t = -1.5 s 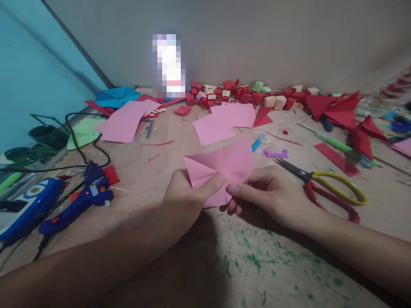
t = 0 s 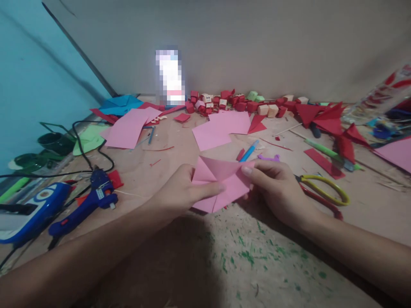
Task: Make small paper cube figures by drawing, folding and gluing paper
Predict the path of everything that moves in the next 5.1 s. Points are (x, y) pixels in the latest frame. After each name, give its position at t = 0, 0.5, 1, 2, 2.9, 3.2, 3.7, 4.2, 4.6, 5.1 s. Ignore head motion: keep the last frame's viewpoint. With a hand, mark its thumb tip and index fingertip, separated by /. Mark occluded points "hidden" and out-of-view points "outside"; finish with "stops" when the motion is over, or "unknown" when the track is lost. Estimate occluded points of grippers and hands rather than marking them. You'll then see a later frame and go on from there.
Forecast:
folded pink paper square: (220, 184) (218, 222) (218, 203) (219, 197) stops
left hand: (230, 185)/(225, 180) (214, 224)/(199, 229) (205, 226)/(210, 234) (215, 236)/(221, 220) (213, 241)/(221, 215) (213, 240)/(223, 213) (212, 240)/(224, 214) (212, 244)/(224, 218) (214, 238)/(222, 216) (212, 229)/(216, 220)
right hand: (237, 169)/(241, 182) (263, 238)/(242, 248) (245, 228)/(228, 222) (250, 220)/(229, 216) (234, 225)/(224, 208) (234, 226)/(224, 206) (234, 225)/(225, 208) (236, 227)/(227, 211) (236, 227)/(225, 214) (239, 232)/(223, 220)

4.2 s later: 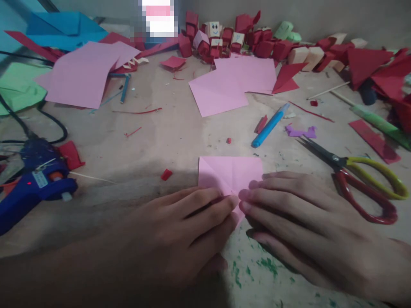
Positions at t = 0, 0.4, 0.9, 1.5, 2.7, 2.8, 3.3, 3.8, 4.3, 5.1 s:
left hand: (222, 255)/(240, 218) (226, 251)/(237, 217) (224, 240)/(228, 220) (221, 251)/(238, 225) (225, 255)/(237, 226) (226, 255)/(234, 224) (223, 258)/(237, 217) (222, 257)/(236, 214) (224, 261)/(236, 216) (219, 266)/(236, 224)
right hand: (258, 232)/(245, 210) (257, 232)/(241, 213) (261, 237)/(238, 221) (254, 242)/(234, 219) (271, 242)/(255, 220) (268, 240)/(251, 217) (258, 232)/(242, 211) (258, 232)/(242, 213) (260, 229)/(241, 212) (273, 210)/(269, 204)

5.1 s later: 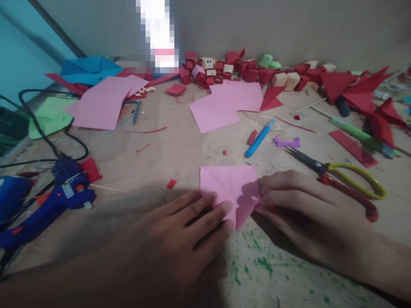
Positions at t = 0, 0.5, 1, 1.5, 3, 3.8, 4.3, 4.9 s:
folded pink paper square: (230, 194) (229, 192) (228, 193) (228, 193) (234, 190) (236, 195) (241, 200) (237, 199)
left hand: (219, 265)/(233, 226) (220, 256)/(234, 222) (222, 258)/(235, 225) (223, 259)/(236, 225) (228, 266)/(238, 225) (223, 246)/(231, 212) (229, 261)/(232, 214) (224, 262)/(234, 214)
right hand: (262, 211)/(257, 205) (256, 226)/(237, 212) (249, 226)/(236, 213) (250, 225)/(234, 210) (265, 192)/(250, 184) (284, 212)/(258, 214) unknown

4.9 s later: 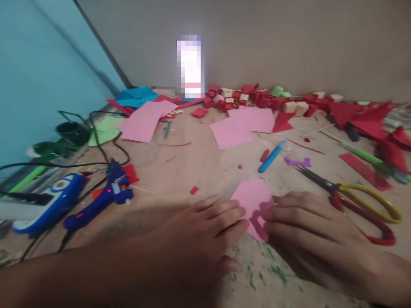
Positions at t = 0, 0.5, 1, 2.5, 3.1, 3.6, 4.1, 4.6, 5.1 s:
left hand: (243, 265)/(251, 223) (240, 260)/(248, 231) (239, 261)/(250, 230) (243, 278)/(258, 242) (245, 282)/(258, 242) (245, 280)/(259, 241) (244, 277)/(258, 240) stops
right hand: (280, 240)/(263, 230) (272, 238)/(256, 223) (270, 236)/(255, 221) (276, 251)/(260, 240) (277, 232)/(266, 230) (276, 236)/(261, 225) (271, 242)/(254, 225) (282, 241)/(262, 234) (283, 208)/(272, 206)

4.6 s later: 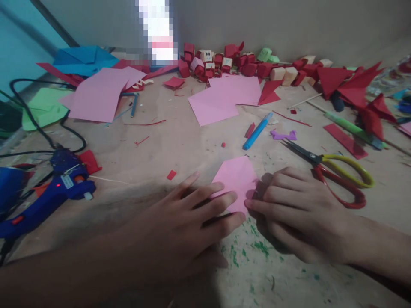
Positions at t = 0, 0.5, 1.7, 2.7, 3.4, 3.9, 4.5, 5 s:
folded pink paper square: (235, 186) (235, 186) (234, 190) (227, 191) (228, 192) (227, 192) (226, 192) (230, 192)
left hand: (224, 254)/(244, 219) (224, 256)/(245, 219) (224, 245)/(233, 218) stops
right hand: (266, 216)/(246, 212) (267, 184)/(256, 183) (270, 183)/(256, 181) (259, 214)/(242, 204) (261, 214)/(243, 207) (257, 216)/(237, 202) (258, 220)/(237, 205) (259, 197)/(243, 187)

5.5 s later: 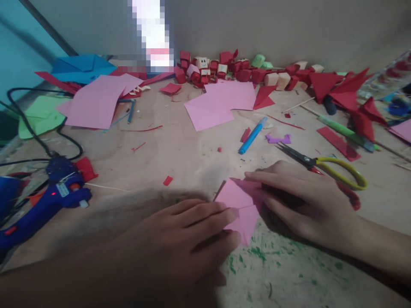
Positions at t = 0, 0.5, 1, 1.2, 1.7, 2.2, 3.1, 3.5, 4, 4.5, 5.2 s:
folded pink paper square: (237, 210) (232, 242) (234, 232) (234, 235) (232, 233) (240, 232) (246, 231) (245, 234) (244, 221) (244, 199) (243, 188)
left hand: (225, 268)/(236, 239) (216, 217)/(227, 209) (215, 210)/(227, 207) (213, 208)/(227, 207) (219, 211)/(226, 210) (227, 211)/(230, 207) (234, 204)/(220, 231) (237, 208)/(227, 229) (235, 201)/(229, 218) (228, 193)/(220, 210) (236, 197)/(237, 189)
right hand: (261, 190)/(242, 178) (250, 212)/(234, 189) (243, 209)/(230, 206) (247, 206)/(233, 206) (253, 208)/(237, 213) (240, 212)/(241, 225) (246, 205)/(261, 230) (243, 214)/(244, 231) (248, 204)/(247, 215) (253, 195)/(265, 208) (252, 199)/(250, 199)

